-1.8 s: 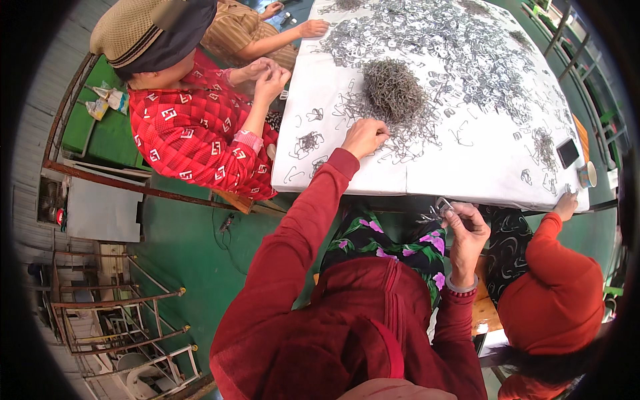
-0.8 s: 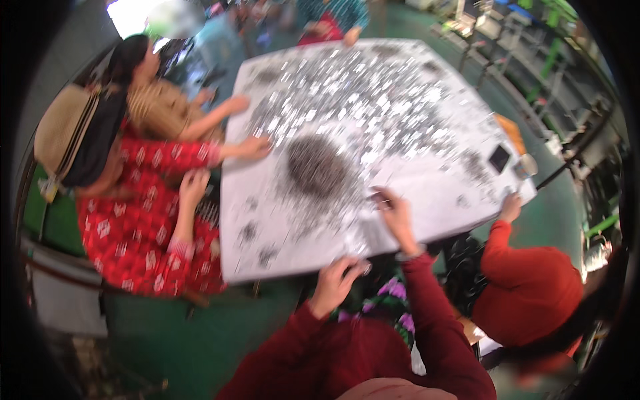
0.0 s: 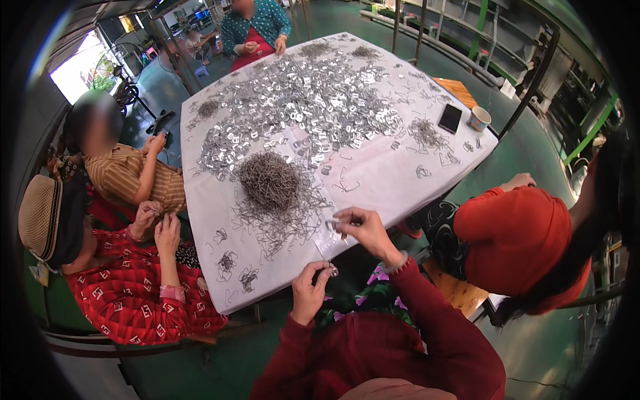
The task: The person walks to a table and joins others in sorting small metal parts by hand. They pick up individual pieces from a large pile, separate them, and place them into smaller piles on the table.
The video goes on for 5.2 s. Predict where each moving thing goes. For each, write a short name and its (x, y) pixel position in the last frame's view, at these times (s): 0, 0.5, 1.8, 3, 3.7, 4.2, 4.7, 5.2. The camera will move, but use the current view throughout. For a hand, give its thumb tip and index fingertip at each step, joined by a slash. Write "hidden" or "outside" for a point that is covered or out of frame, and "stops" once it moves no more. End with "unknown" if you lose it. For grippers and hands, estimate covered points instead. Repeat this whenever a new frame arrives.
chain of linked metal plates and hooks: (332, 270) (354, 275) (354, 258) (330, 276) (337, 282) (346, 258) (343, 263) (341, 271)
flat silver slotted plate: (334, 224) (354, 261) hidden hidden hidden hidden hidden hidden
left hand: (329, 269)/(328, 267) (353, 276)/(349, 271) (349, 268)/(345, 262) (328, 272)/(327, 269) (337, 277)/(336, 271) (343, 262)/(342, 259) (314, 244)/(312, 241) (299, 233)/(297, 233)
right hand: (338, 225)/(335, 218) (362, 264)/(360, 257) (358, 261)/(359, 254) (318, 165)/(323, 158) (318, 183)/(315, 164) (352, 252)/(348, 242) (353, 257)/(353, 252) (347, 263)/(346, 259)

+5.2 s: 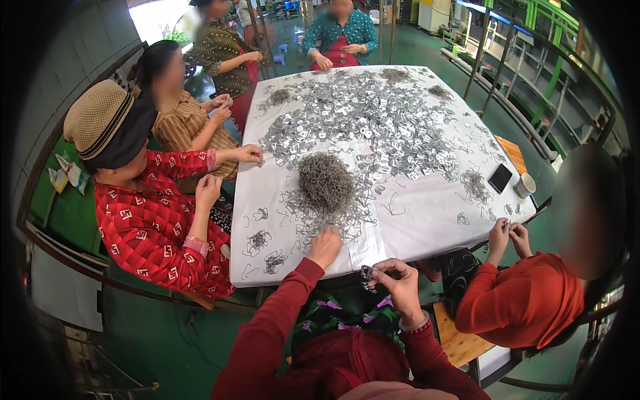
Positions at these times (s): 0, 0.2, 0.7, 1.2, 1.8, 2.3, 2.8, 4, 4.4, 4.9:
chain of linked metal plates and hooks: (367, 278) (364, 281) (373, 272) (381, 269) (358, 281) (367, 275) (378, 268) (379, 287) (390, 283) (385, 296)
flat silver slotted plate: hidden hidden hidden hidden (377, 178) (374, 256) (377, 262) hidden hidden hidden
left hand: (333, 237)/(332, 236) (328, 227)/(329, 225) (370, 265)/(371, 261) (376, 266)/(377, 261) (353, 281)/(355, 278) (363, 275)/(363, 272) (371, 279)/(371, 270) (372, 204)/(373, 203) (398, 215)/(398, 212) (358, 223)/(360, 221)
right hand: (374, 273)/(374, 269) (375, 274)/(375, 269) (381, 271)/(381, 268) (382, 272)/(384, 266) (377, 181)/(384, 180) (379, 260)/(378, 252) (384, 268)/(385, 262) (391, 285)/(392, 282) (396, 287)/(397, 281) (399, 293)/(401, 289)

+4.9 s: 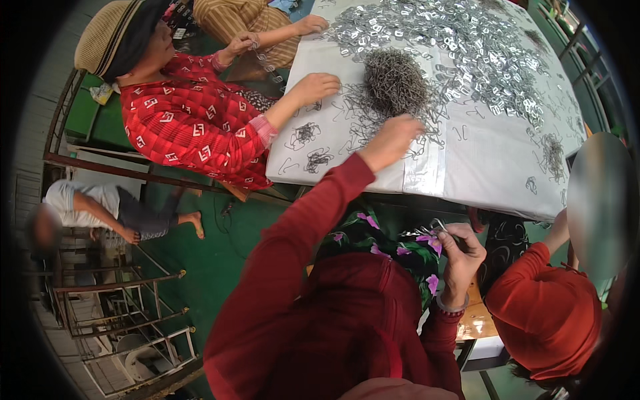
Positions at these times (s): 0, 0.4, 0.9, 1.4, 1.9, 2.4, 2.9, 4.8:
chain of linked metal plates and hooks: (425, 231) (415, 213) (421, 225) (407, 207) (424, 206) (441, 205) hidden hidden
left hand: (420, 134)/(423, 133) (388, 182)/(391, 181) (313, 148)/(313, 144) (340, 134)/(338, 134) (423, 184)/(421, 179) (434, 206)/(431, 200) (428, 213)/(428, 207) (422, 221)/(424, 219)
right hand: (442, 235)/(445, 231) (440, 225)/(445, 220) (446, 224)/(450, 218) (437, 215)/(440, 211) (431, 211)/(433, 206) (443, 208)/(446, 203) (471, 160)/(470, 148) (451, 188)/(453, 181)

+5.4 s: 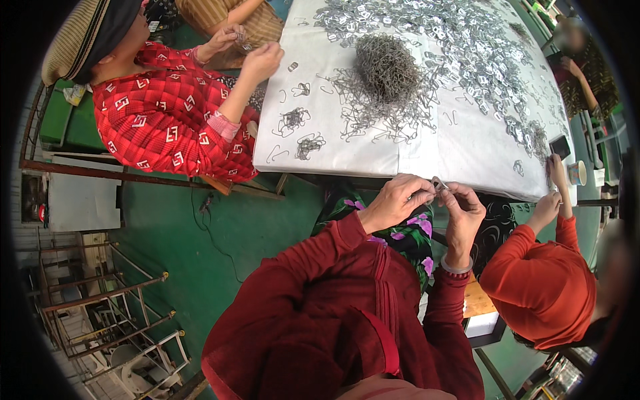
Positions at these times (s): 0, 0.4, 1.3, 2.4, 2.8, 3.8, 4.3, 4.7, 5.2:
chain of linked metal plates and hooks: (436, 190) (423, 186) (431, 184) (455, 187) (425, 211) (438, 206) (431, 205) (426, 204) (430, 215)
flat silver slotted plate: (438, 183) (424, 180) (449, 174) hidden hidden hidden hidden hidden hidden
left hand: (430, 197)/(430, 190) (416, 192)/(416, 188) (376, 138)/(371, 134) (448, 189)/(452, 183) (435, 200)/(435, 196) (433, 205)/(435, 201) (424, 211)/(429, 207) (422, 205)/(426, 200) (428, 216)/(430, 212)
right hand: (444, 191)/(447, 184) (433, 188)/(435, 181) (455, 183)/(460, 177) (460, 191)/(463, 184) (445, 199)/(450, 191) (481, 151)/(483, 140) (484, 112)/(484, 100) (490, 138)/(489, 130) (489, 140)/(489, 138)

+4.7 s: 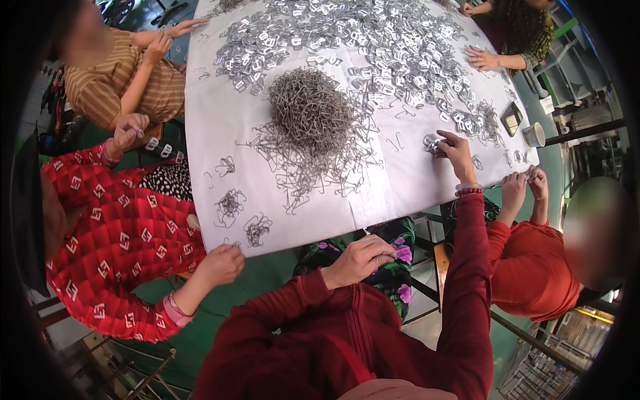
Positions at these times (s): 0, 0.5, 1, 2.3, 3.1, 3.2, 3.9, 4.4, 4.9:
chain of linked metal plates and hooks: (394, 259) (401, 269) (405, 256) (398, 239) (421, 246) (419, 247) (410, 247) (416, 251) (400, 251)
flat silver slotted plate: (432, 146) (437, 151) (420, 197) (412, 231) hidden hidden hidden hidden hidden
flat silver slotted plate: (429, 143) (430, 157) (430, 157) hidden hidden hidden (436, 166) (424, 243) (422, 250)
left hand: (390, 261)/(393, 256) (399, 270)/(400, 267) (402, 260)/(403, 255) (343, 185)/(340, 181) (421, 248)/(418, 241) (419, 247)/(418, 241) (409, 248)/(411, 243) (413, 252)/(413, 247) (360, 201)/(357, 195)
right hand: (440, 143)/(436, 133) (441, 147)/(439, 144) (424, 200)/(424, 188) (420, 236)/(420, 228) (421, 245)/(422, 238) (421, 247)/(421, 241) (432, 169)/(432, 163) (428, 241)/(431, 234) (424, 249)/(426, 245)

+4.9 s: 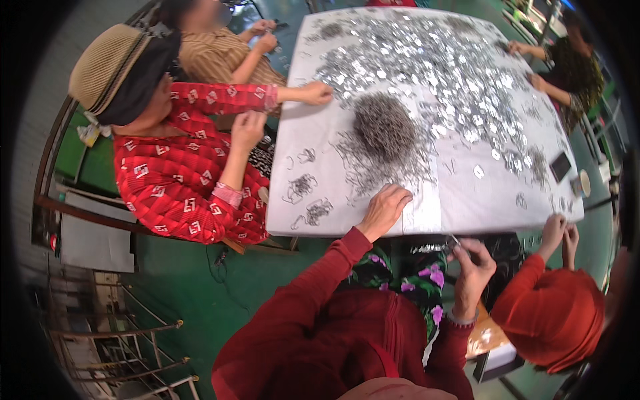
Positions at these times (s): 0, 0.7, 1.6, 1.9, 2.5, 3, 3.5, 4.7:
chain of linked metal plates and hooks: (434, 246) (430, 252) (448, 242) (444, 243) (441, 249) (454, 242) (455, 243) (437, 247)
flat silver slotted plate: (478, 171) (478, 171) (478, 171) (478, 171) (481, 186) (464, 239) (459, 237) (451, 238)
left hand: (409, 204)/(408, 199) (410, 187)/(408, 182) (447, 232)/(450, 230) (444, 237)/(446, 233) (445, 248)/(448, 244) (450, 245)/(450, 240) (447, 252)/(448, 245) (427, 203)/(428, 199)
right hand: (456, 248)/(459, 243) (456, 254)/(458, 250) (482, 237)/(483, 229) (484, 187)/(486, 182) (481, 188)/(482, 184) (467, 244)/(469, 236) (462, 246)/(465, 238) (459, 245)/(464, 232)

